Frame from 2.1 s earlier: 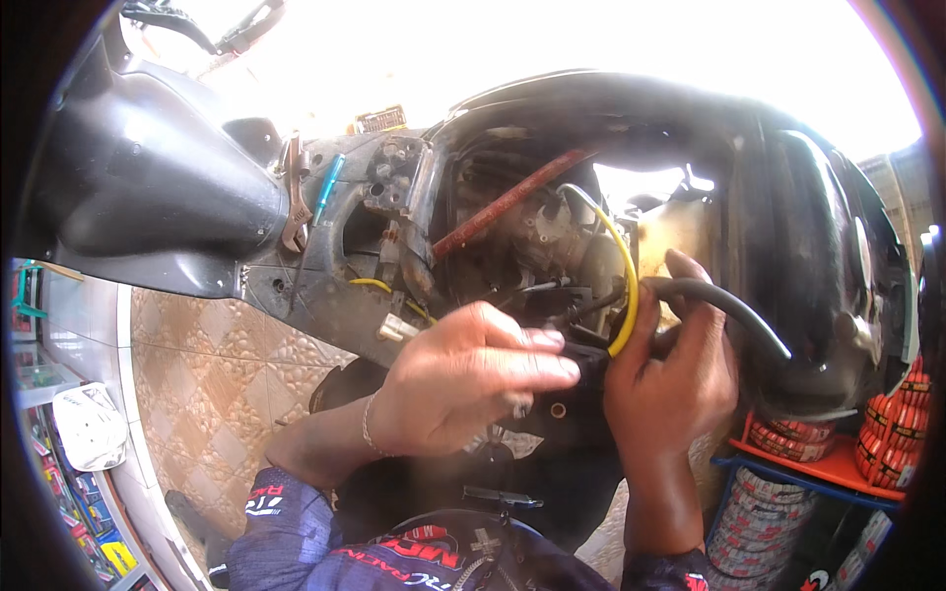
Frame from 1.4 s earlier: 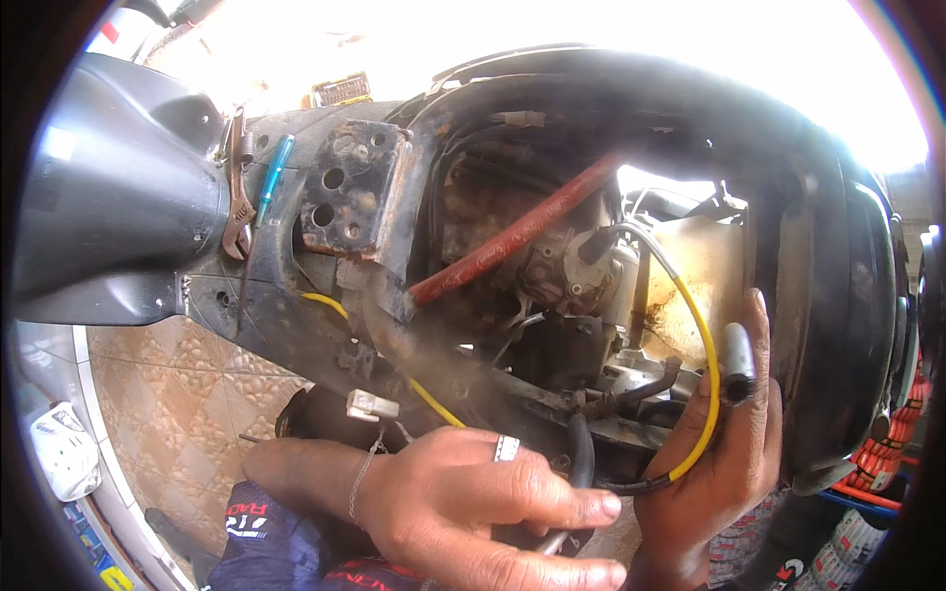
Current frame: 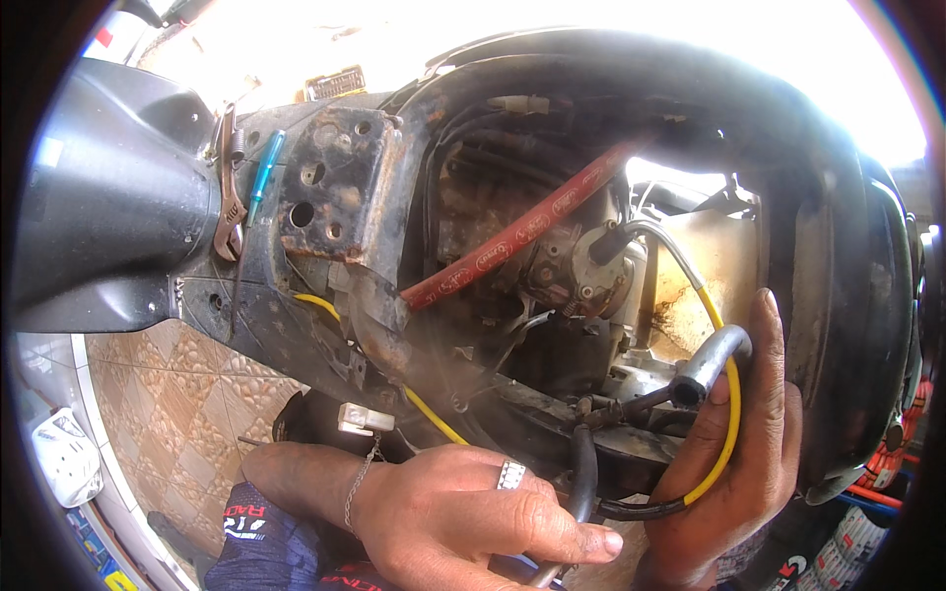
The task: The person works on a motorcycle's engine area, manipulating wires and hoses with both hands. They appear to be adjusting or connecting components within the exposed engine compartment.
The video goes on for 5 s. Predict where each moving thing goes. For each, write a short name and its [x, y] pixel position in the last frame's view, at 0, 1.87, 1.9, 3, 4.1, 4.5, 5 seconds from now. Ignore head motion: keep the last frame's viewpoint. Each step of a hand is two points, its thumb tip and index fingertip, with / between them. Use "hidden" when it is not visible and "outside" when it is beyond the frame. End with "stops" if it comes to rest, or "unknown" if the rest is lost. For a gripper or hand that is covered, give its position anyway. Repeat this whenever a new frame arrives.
long black rubber hose: [712, 359] [760, 291] [770, 275] [726, 404] [680, 454] [686, 464] [670, 490]
short black hose with metal tip: [584, 480] [542, 467] [547, 446] [514, 382] [540, 379] [529, 384] [526, 369]
left hand: [570, 587]/outside [486, 547]/[510, 454] [481, 533]/[508, 436] [513, 427]/[534, 337] [535, 409]/[556, 336] [533, 412]/[545, 335] [518, 398]/[534, 327]
right hand: [741, 382]/[764, 304] [688, 369]/[685, 359] [684, 363]/[682, 351] [721, 420]/[704, 408] [712, 450]/[670, 438] [727, 451]/[692, 433] [727, 450]/[715, 443]

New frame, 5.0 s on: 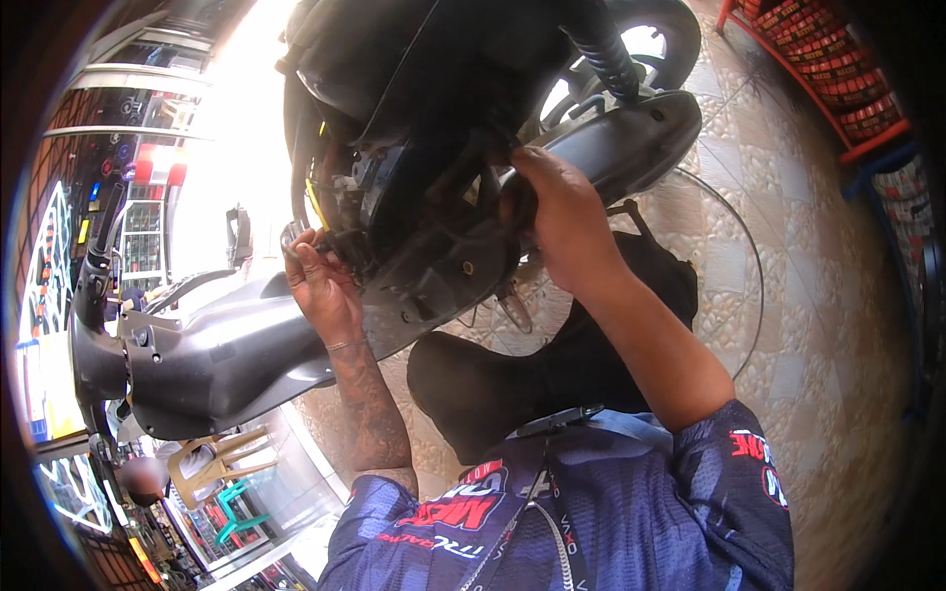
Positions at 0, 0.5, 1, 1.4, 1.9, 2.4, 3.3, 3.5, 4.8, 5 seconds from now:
long black rubber hose: [470, 225] [450, 237] [448, 243] [457, 237] [454, 215] [431, 211] [440, 185] [449, 180] [452, 224] [449, 223]
left hand: [297, 253]/[306, 236] [294, 248]/[306, 229] [296, 245]/[309, 227] [295, 245]/[305, 226] [297, 243]/[310, 226] [302, 239]/[312, 223] [306, 241]/[320, 225] [305, 241]/[317, 225] [317, 227]/[327, 215] [317, 226]/[326, 214]
right hand: [521, 147]/[498, 158] [483, 105]/[460, 134] [480, 119]/[458, 140] [482, 119]/[460, 154] [474, 121]/[455, 126] [470, 105]/[446, 123] [461, 139]/[457, 128] [466, 139]/[464, 129] [477, 97]/[469, 106] [482, 96]/[460, 112]

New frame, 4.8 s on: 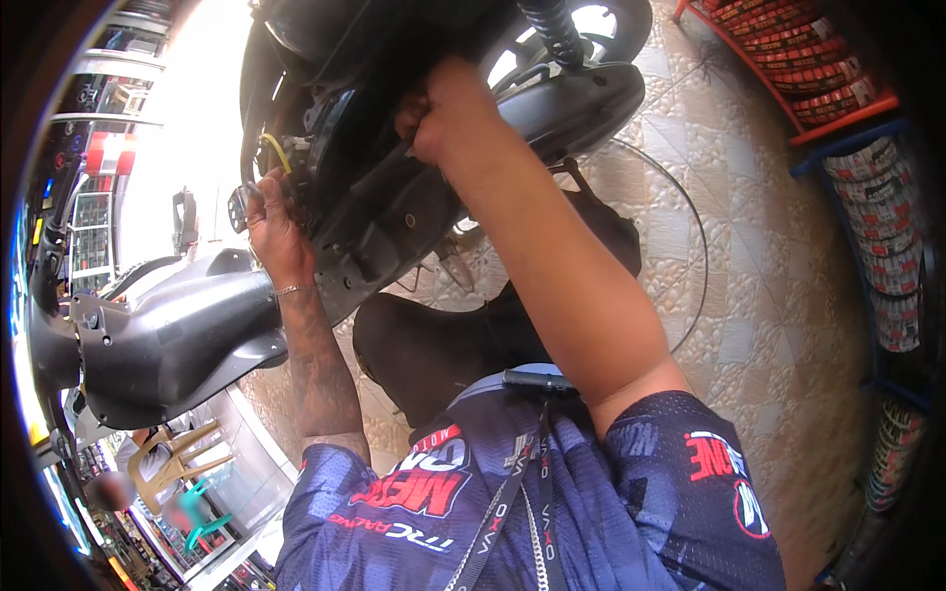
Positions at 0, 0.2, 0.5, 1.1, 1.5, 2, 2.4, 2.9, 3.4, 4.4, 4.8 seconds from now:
long black rubber hose: [396, 174] [393, 175] [395, 182] [392, 199] [402, 215] [405, 210] [438, 208] [452, 203] [461, 206] [495, 212] [505, 177]
short black hose with metal tip: hidden hidden hidden hidden hidden hidden [272, 208] [270, 205] [266, 207] [284, 213] [323, 220]
left hand: [265, 184]/[275, 174] [266, 183]/[275, 172] [261, 184]/[271, 174] [261, 184]/[272, 175] [276, 180]/[292, 171] [275, 182]/[292, 172] [268, 187]/[284, 174] [245, 205]/[257, 192] [246, 211]/[263, 187] [314, 222]/[310, 193] [362, 253]/[345, 217]
right hand: [427, 57]/[419, 64] [432, 56]/[410, 71] [422, 70]/[422, 90] [395, 193]/[413, 206] [403, 77]/[420, 86] [414, 109]/[410, 84] [487, 128]/[472, 110] [478, 116]/[472, 101] [474, 127]/[471, 110] [494, 130]/[492, 110] [515, 128]/[516, 112]

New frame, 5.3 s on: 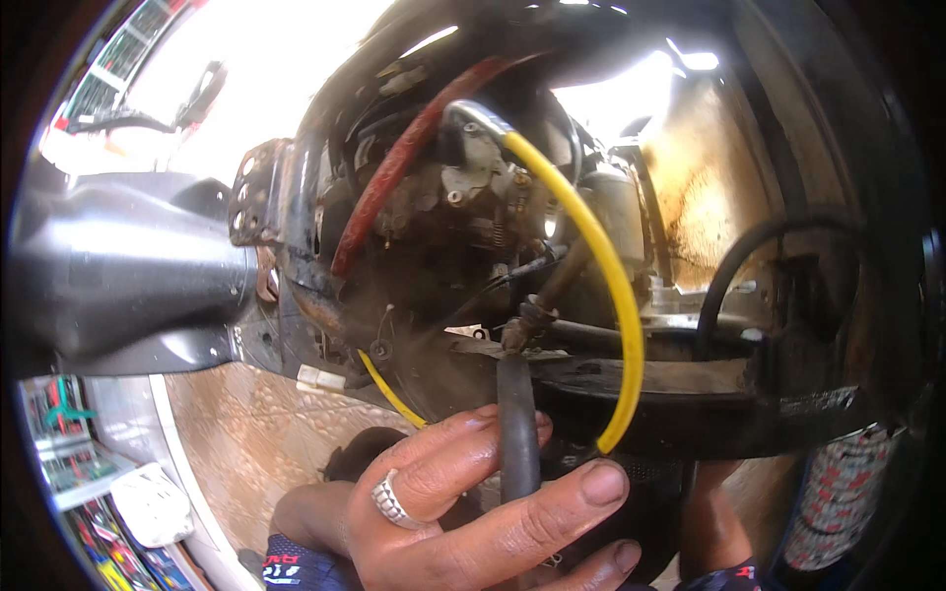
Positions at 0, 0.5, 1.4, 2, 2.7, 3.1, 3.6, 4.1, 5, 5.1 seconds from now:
long black rubber hose: [721, 281] [695, 228] [653, 460] [653, 463] [651, 464] [652, 466] [647, 486] [675, 499] [812, 468] [823, 466]
short black hose with metal tip: [517, 436] [489, 444] [489, 468] [490, 464] [475, 456] [478, 458] [493, 465] [530, 541] [519, 549] [527, 549]
left hand: [572, 522]/[593, 535] [557, 535]/[566, 535] [581, 549]/[600, 545] [608, 543]/[639, 542] [566, 544]/[593, 545] [563, 548]/[584, 543] [570, 543]/[604, 535] [541, 515]/[584, 501] [550, 501]/[579, 467] [550, 503]/[574, 465]
right hand: [723, 397]/[730, 369] [716, 404]/[721, 376] [721, 390]/[726, 361] [728, 395]/[726, 363] [723, 395]/[723, 363] [723, 397]/[724, 363] [715, 390]/[725, 361] [772, 416]/[771, 376] unknown

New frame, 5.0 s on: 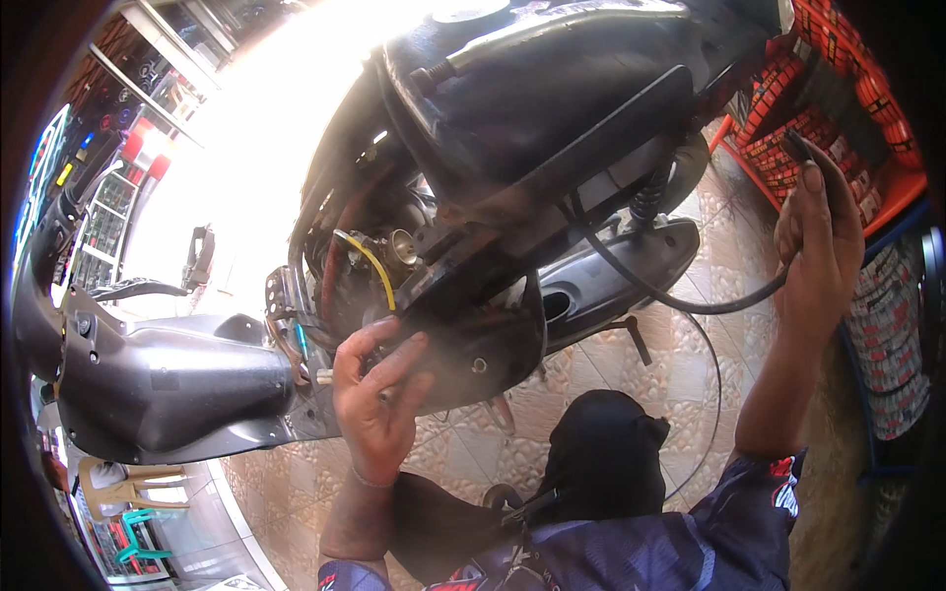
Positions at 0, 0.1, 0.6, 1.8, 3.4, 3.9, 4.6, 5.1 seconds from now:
long black rubber hose: [665, 300] [683, 293] [715, 293] [576, 372] [453, 502] [442, 492] [458, 501] [452, 489]
short black hose with metal tip: [375, 362] [377, 360] [374, 347] [329, 326] [339, 343] stops
left hand: [429, 377]/[417, 341] [426, 375]/[414, 340] [415, 367]/[405, 331] [380, 337]/[280, 312] outside [286, 522]/[349, 545] [299, 482]/[370, 513] unknown
right hand: [809, 174]/[795, 142] [806, 175]/[791, 143] [837, 229]/[827, 206] [745, 303]/[695, 245] [605, 565]/[527, 525] [598, 539]/[519, 527] [618, 571]/[540, 548] [617, 566]/[537, 542]

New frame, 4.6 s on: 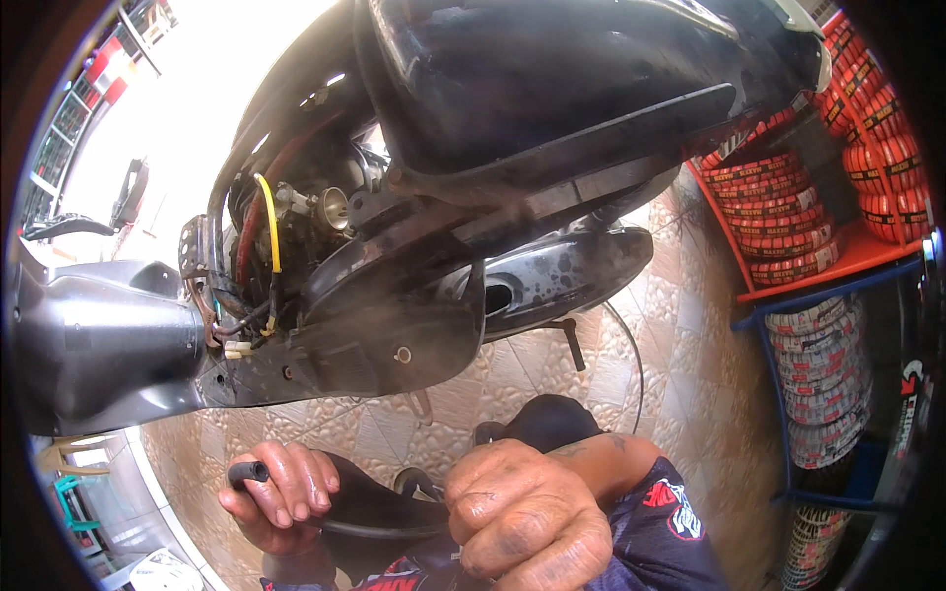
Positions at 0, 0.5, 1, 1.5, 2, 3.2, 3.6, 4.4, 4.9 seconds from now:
long black rubber hose: [384, 532] [381, 528] [383, 528] [391, 531] [392, 528] [389, 519] [392, 521] [480, 395] [448, 376]
right hand: outside outside outside/[489, 588] outside/[499, 590] outside/[491, 590] [585, 588]/[494, 578] outside/[493, 575] [523, 231]/[542, 241] [513, 211]/[531, 229]

